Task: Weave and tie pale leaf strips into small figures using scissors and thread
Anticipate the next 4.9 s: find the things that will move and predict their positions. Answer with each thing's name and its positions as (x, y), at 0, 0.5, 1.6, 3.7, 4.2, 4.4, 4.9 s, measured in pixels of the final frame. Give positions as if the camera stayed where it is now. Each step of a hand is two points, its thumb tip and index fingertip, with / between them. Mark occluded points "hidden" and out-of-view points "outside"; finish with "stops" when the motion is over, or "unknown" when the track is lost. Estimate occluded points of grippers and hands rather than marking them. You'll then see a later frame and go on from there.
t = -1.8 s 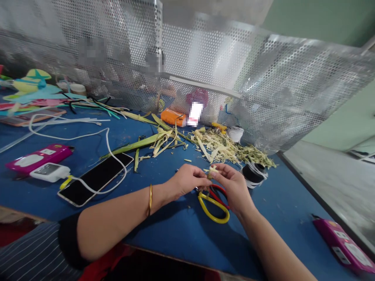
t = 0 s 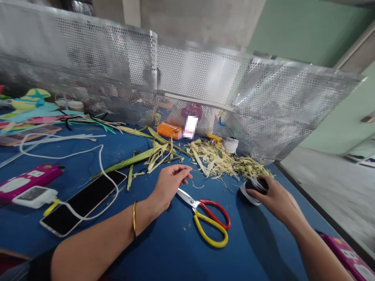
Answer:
black spool of white thread: (254, 190) (261, 191) stops
left hand: (191, 170)/(193, 170) (200, 180)/(201, 181) (203, 188)/(206, 191) (201, 196)/(205, 198) (200, 192)/(202, 196) (200, 193)/(202, 197) (201, 198)/(206, 201)
right hand: (249, 187)/(256, 177) (256, 188)/(259, 177) (240, 185)/(239, 188) (250, 187)/(258, 169) unknown

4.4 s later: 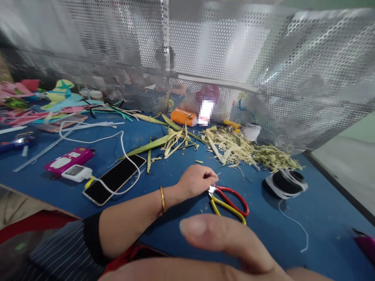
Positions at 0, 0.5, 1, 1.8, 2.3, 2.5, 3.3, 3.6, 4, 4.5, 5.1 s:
narrow pale leaf strip: (214, 148) (214, 148) (225, 140) (219, 152) (252, 159) stops
large yellow-green corn husk: (151, 119) (151, 119) (151, 119) (151, 119) (151, 119) (151, 119) (151, 119) (137, 111) (151, 42) (223, 152) (229, 145)
left hand: (218, 179)/(218, 183) (219, 184)/(223, 187) (218, 179)/(221, 183) (204, 155)/(206, 159) (199, 146)/(205, 145) (191, 141)/(194, 140) unknown

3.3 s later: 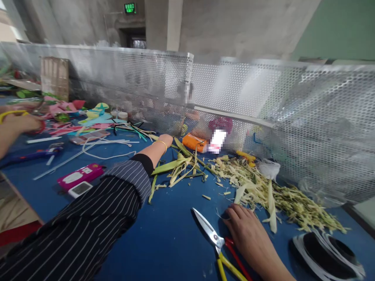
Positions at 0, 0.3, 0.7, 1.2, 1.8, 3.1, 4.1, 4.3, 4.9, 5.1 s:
large yellow-green corn husk: (154, 137) (153, 135) (172, 86) (247, 237) (244, 185) (286, 252) (237, 215) (242, 216) (244, 219) (245, 219)
right hand: (226, 217)/(226, 219) (227, 217)/(225, 216) (226, 217)/(225, 220) (230, 222)/(227, 207) (241, 211)/(237, 212) (240, 212)/(234, 221) (237, 212)/(239, 210) (230, 215)/(233, 223) (241, 211)/(237, 217) (243, 211)/(238, 218)

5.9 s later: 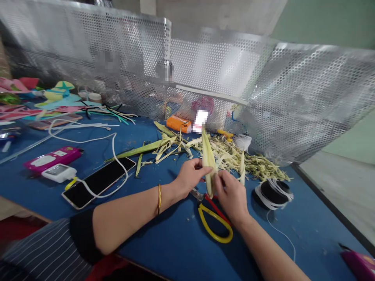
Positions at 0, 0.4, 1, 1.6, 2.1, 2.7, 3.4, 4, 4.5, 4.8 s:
large yellow-green corn husk: (209, 161) (224, 164) (209, 165) (214, 165) (212, 160) (209, 164) (211, 164) (210, 160) (204, 158) (203, 162)
left hand: (213, 169)/(209, 169) (193, 152)/(194, 151) (216, 167)/(206, 168) (212, 169)/(211, 170) (215, 170)/(214, 173) (205, 165)/(206, 169) (206, 166)/(208, 169) (204, 173)/(203, 170) (214, 179)/(216, 178) (217, 174)/(211, 178)
right hand: (217, 176)/(217, 185) (229, 169)/(228, 177) (217, 174)/(220, 185) (221, 169)/(220, 176) (219, 172)/(218, 172) (232, 167)/(229, 167) (223, 168)/(224, 167) (219, 174)/(218, 179) (221, 172)/(220, 180) (220, 172)/(217, 175)

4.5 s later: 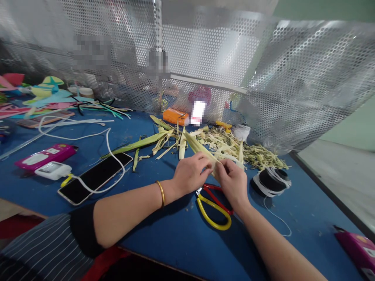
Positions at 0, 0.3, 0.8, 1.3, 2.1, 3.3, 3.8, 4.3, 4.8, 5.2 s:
large yellow-green corn husk: (201, 149) (200, 154) (202, 157) (206, 154) (213, 149) (200, 145) stops
whitish husk strip: hidden hidden hidden hidden hidden (225, 158) (216, 155) (196, 148) (199, 150) (197, 147)
pointed pale husk strip: hidden hidden hidden (196, 155) (185, 136) (182, 126) (184, 130) (185, 135) (194, 142) (189, 137)
left hand: (211, 170)/(213, 170) (214, 165)/(208, 170) (208, 164)/(206, 164) (203, 166)/(204, 162) (198, 143)/(196, 150) (189, 140)/(192, 147) (214, 159)/(206, 166) (202, 153)/(198, 157) (212, 156)/(211, 163) (204, 149)/(207, 156)

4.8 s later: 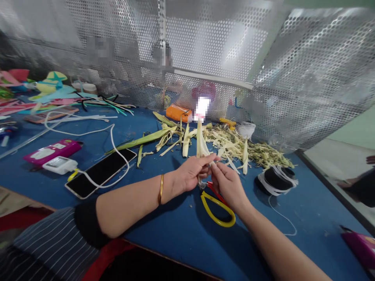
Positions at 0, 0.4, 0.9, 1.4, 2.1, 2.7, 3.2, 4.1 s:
narrow pale leaf strip: (246, 157) (246, 157) (246, 152) (226, 137) (212, 156) (219, 158) (218, 155) (176, 127)
whitish husk strip: (204, 147) (201, 144) (196, 133) (200, 131) (201, 132) (207, 135) (213, 135) (169, 113)
pointed pale husk strip: (199, 139) (194, 133) (190, 135) (192, 133) (192, 132) (197, 138) (202, 136) (161, 114)
left hand: (216, 153)/(216, 160) (208, 146)/(212, 153) (203, 144)/(204, 154) (213, 149)/(212, 155) (210, 148)/(205, 155) (216, 158)/(208, 162) (215, 157)/(208, 160) (180, 128)/(180, 124)
right hand: (211, 163)/(214, 178) (211, 164)/(212, 174) (246, 168)/(244, 168) (234, 157)/(230, 152) (221, 160)/(220, 160) (226, 157)/(226, 163) (256, 145)/(259, 154) (307, 149)/(304, 155)

